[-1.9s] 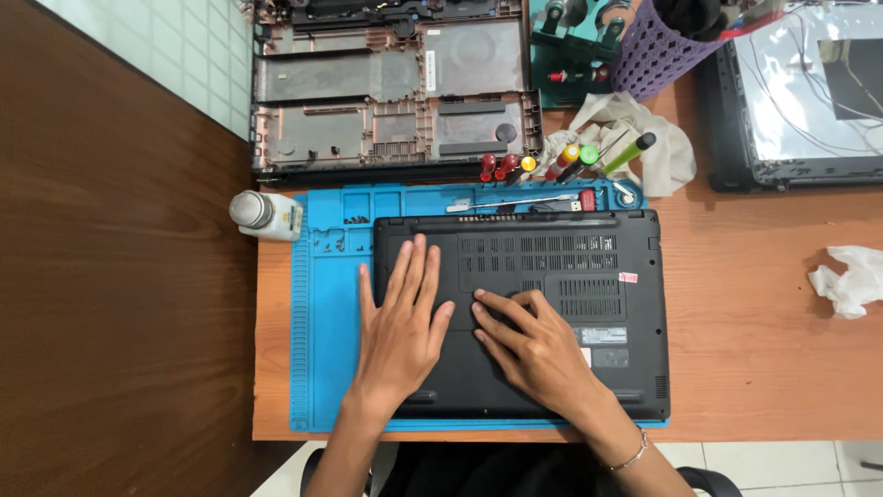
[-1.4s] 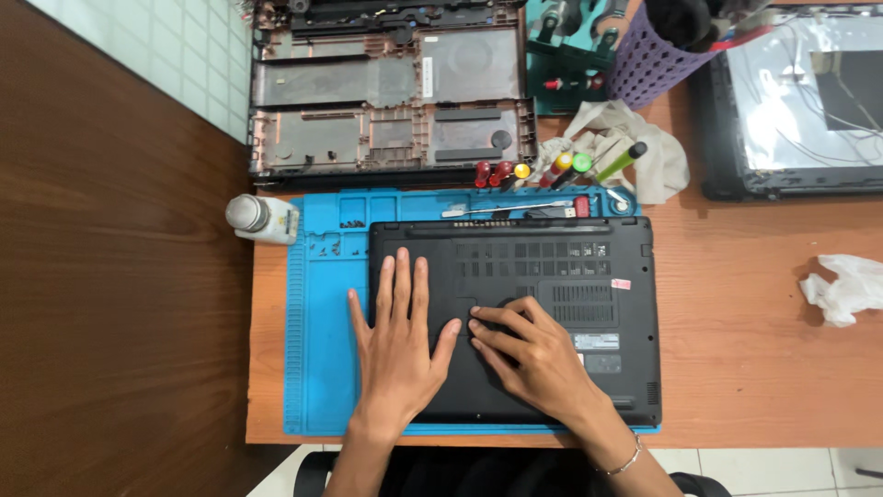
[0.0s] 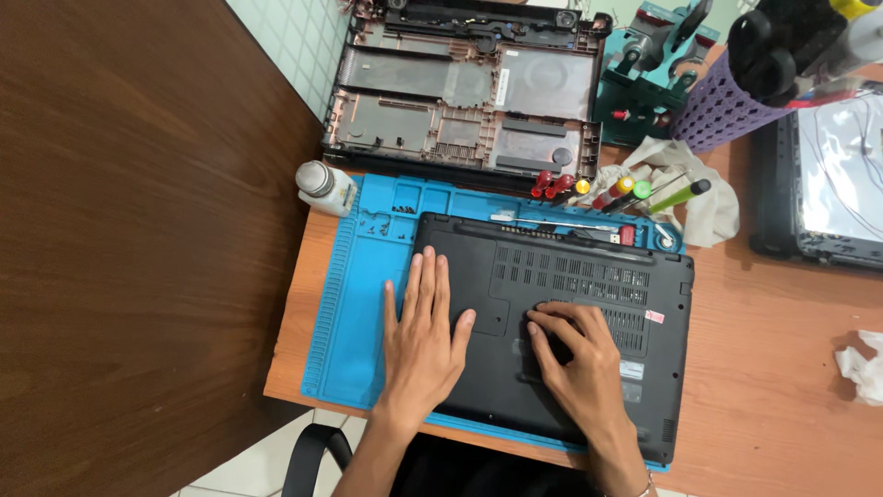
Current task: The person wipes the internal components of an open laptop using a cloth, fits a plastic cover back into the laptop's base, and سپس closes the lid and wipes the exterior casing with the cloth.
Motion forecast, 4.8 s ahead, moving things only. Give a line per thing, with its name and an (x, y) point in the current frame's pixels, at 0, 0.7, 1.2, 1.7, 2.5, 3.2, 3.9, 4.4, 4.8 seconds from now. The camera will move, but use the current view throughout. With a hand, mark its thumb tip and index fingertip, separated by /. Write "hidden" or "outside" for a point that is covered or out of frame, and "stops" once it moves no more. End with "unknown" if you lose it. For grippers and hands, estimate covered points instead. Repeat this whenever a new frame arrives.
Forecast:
black Acer laptop: (545, 335) (544, 336) (529, 333) (528, 342) (599, 387) (567, 443) (565, 355) (553, 345) (571, 350)
left hand: (471, 313)/(438, 257) (425, 317)/(408, 284) (444, 296)/(399, 280) (431, 309)/(407, 292) (422, 373)/(423, 338) (394, 428)/(411, 353) (442, 342)/(421, 307) (443, 326)/(419, 295) (519, 318)/(515, 285)
right hand: (534, 327)/(532, 312) (651, 341)/(683, 313) (654, 349)/(690, 322) (703, 366)/(725, 333) (877, 467)/(832, 415) outside/(770, 453) (724, 423)/(730, 370) (712, 387)/(724, 349) (730, 390)/(755, 356)

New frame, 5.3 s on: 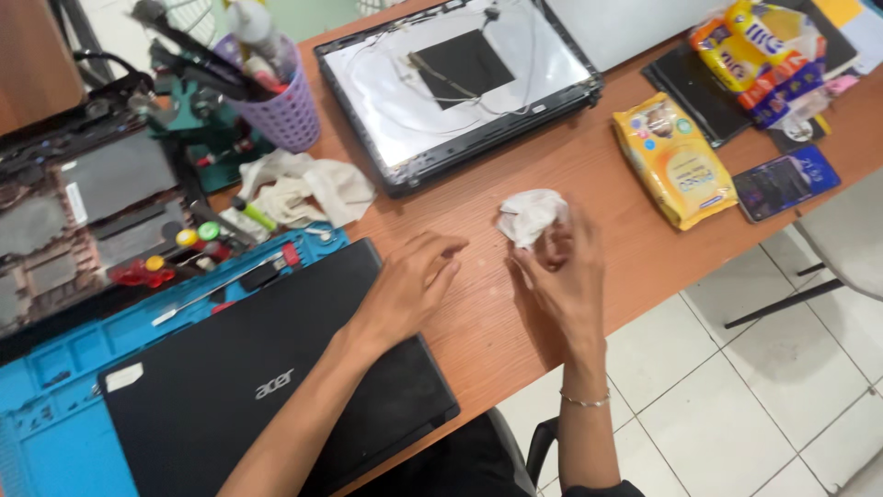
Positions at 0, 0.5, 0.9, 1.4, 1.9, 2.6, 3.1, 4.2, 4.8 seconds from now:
small crumpled white wipe: (531, 217) (491, 245) (393, 288) (400, 358) (347, 320) (363, 306) (357, 281) (326, 294) (314, 283)
left hand: (458, 263)/(463, 242) (493, 252)/(498, 209) (386, 298)/(390, 271) (394, 392)/(400, 356) (319, 356)/(323, 321) (177, 354)/(186, 340) (211, 333)/(219, 324) stops
right hand: (519, 253)/(565, 199) (507, 255)/(508, 231) (437, 283)/(436, 255) (421, 305)/(415, 283) (382, 324)/(373, 298) (366, 321)/(363, 302) (387, 308)/(352, 280) (370, 308)/(318, 294) (346, 302)/(306, 280)

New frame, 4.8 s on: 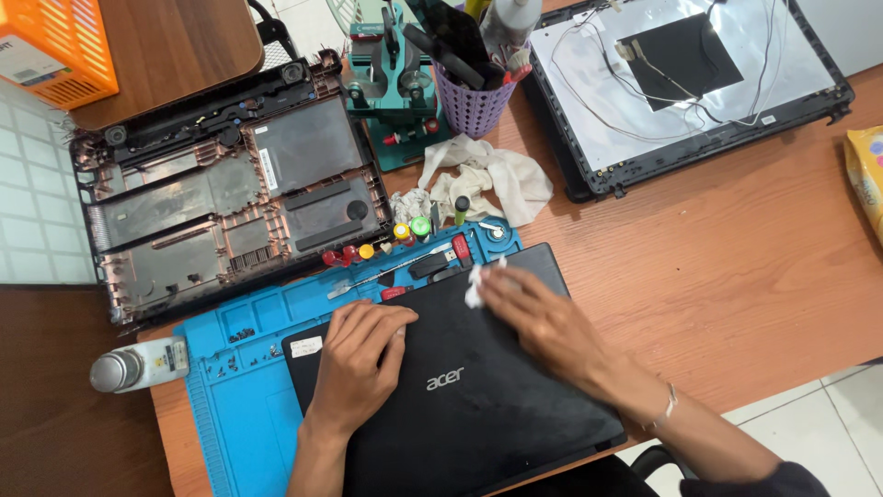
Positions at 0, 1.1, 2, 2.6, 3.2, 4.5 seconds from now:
small crumpled white wipe: (481, 284) (499, 278) (544, 283) (546, 284) (586, 379) (531, 359)
left hand: (400, 329)/(410, 318) (399, 332)/(410, 319) (403, 329)/(410, 316) (408, 325)/(415, 316) (409, 332)/(418, 324) (449, 384)/(450, 355)
right hand: (517, 311)/(483, 283) (542, 304)/(498, 278) (566, 308)/(550, 278) (584, 315)/(553, 282) (608, 411)/(585, 375) (559, 394)/(526, 364)

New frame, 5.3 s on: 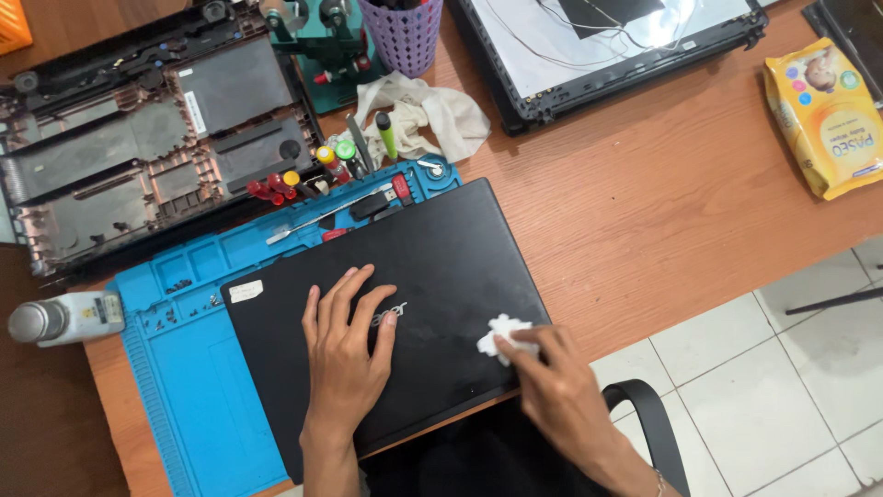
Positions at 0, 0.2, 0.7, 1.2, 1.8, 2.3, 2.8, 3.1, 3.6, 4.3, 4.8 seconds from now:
small crumpled white wipe: (504, 337) (517, 291) (530, 303) (532, 307) (496, 284) (535, 350) (500, 353) (491, 321) (495, 315) (474, 379) (535, 357)
right hand: (519, 361)/(496, 335) (527, 313)/(517, 289) (536, 319)/(531, 301) (542, 330)/(536, 305) (526, 320)/(484, 288) (556, 379)/(525, 357) (508, 389)/(493, 362) (499, 360)/(485, 331) (503, 348)/(489, 323) (501, 404)/(475, 392) (560, 373)/(527, 366)

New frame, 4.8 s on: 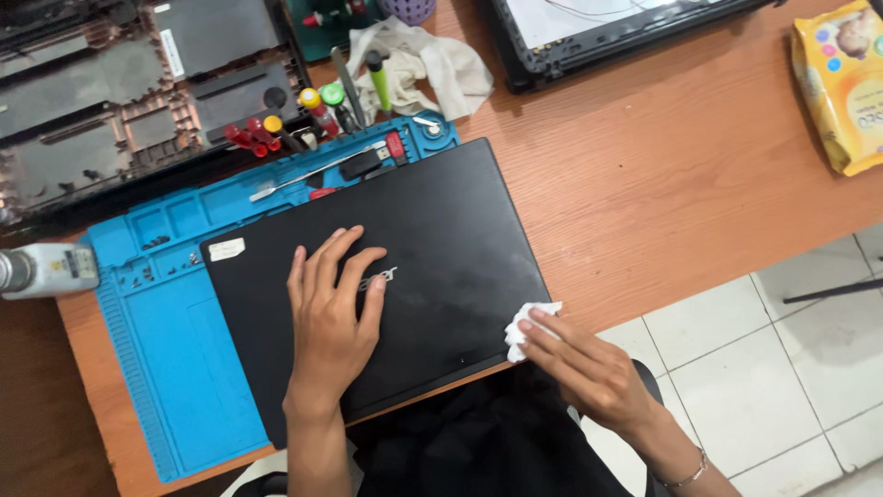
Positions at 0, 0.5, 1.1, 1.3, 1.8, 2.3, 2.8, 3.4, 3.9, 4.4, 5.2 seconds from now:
small crumpled white wipe: (530, 329) (550, 320) (547, 307) (532, 270) (542, 294) (510, 211) (478, 148) (429, 175) (429, 211) (405, 253) (401, 219)
left hand: (379, 278)/(380, 254) (381, 276)/(381, 250) (382, 275)/(382, 250) (382, 276)/(382, 252) (382, 275)/(383, 250) (383, 279)/(383, 254) (384, 280)/(387, 256) (384, 281)/(385, 258) (384, 285)/(384, 258) (344, 280)/(344, 258) (318, 279)/(322, 266)
right hand: (555, 346)/(521, 337) (558, 337)/(557, 317) (559, 325)/(557, 303) (546, 293)/(542, 270) (553, 314)/(554, 291) (523, 228)/(521, 207) (504, 189)/(473, 151) (469, 212)/(425, 176) (469, 246)/(420, 212) (454, 288)/(396, 257) (446, 253)/(389, 222)

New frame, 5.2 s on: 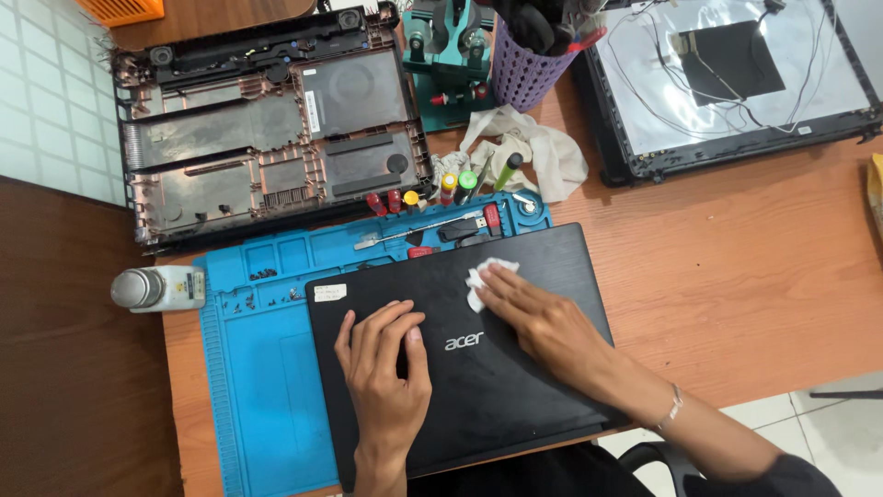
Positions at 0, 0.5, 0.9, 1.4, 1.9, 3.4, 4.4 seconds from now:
small crumpled white wipe: (488, 282) (487, 301) (436, 269) (431, 278) (443, 288) (371, 281) (359, 331)
left hand: (414, 330)/(419, 318) (412, 334)/(417, 323) (403, 335)/(406, 324) (369, 340)/(373, 332) (360, 346)/(362, 340) (299, 360)/(302, 351) (288, 362)/(291, 355)
right hand: (525, 318)/(480, 284) (520, 331)/(476, 302) (470, 301)/(428, 275) (468, 307)/(424, 279) (482, 317)/(432, 288) (426, 322)/(363, 285) (407, 369)/(345, 337)

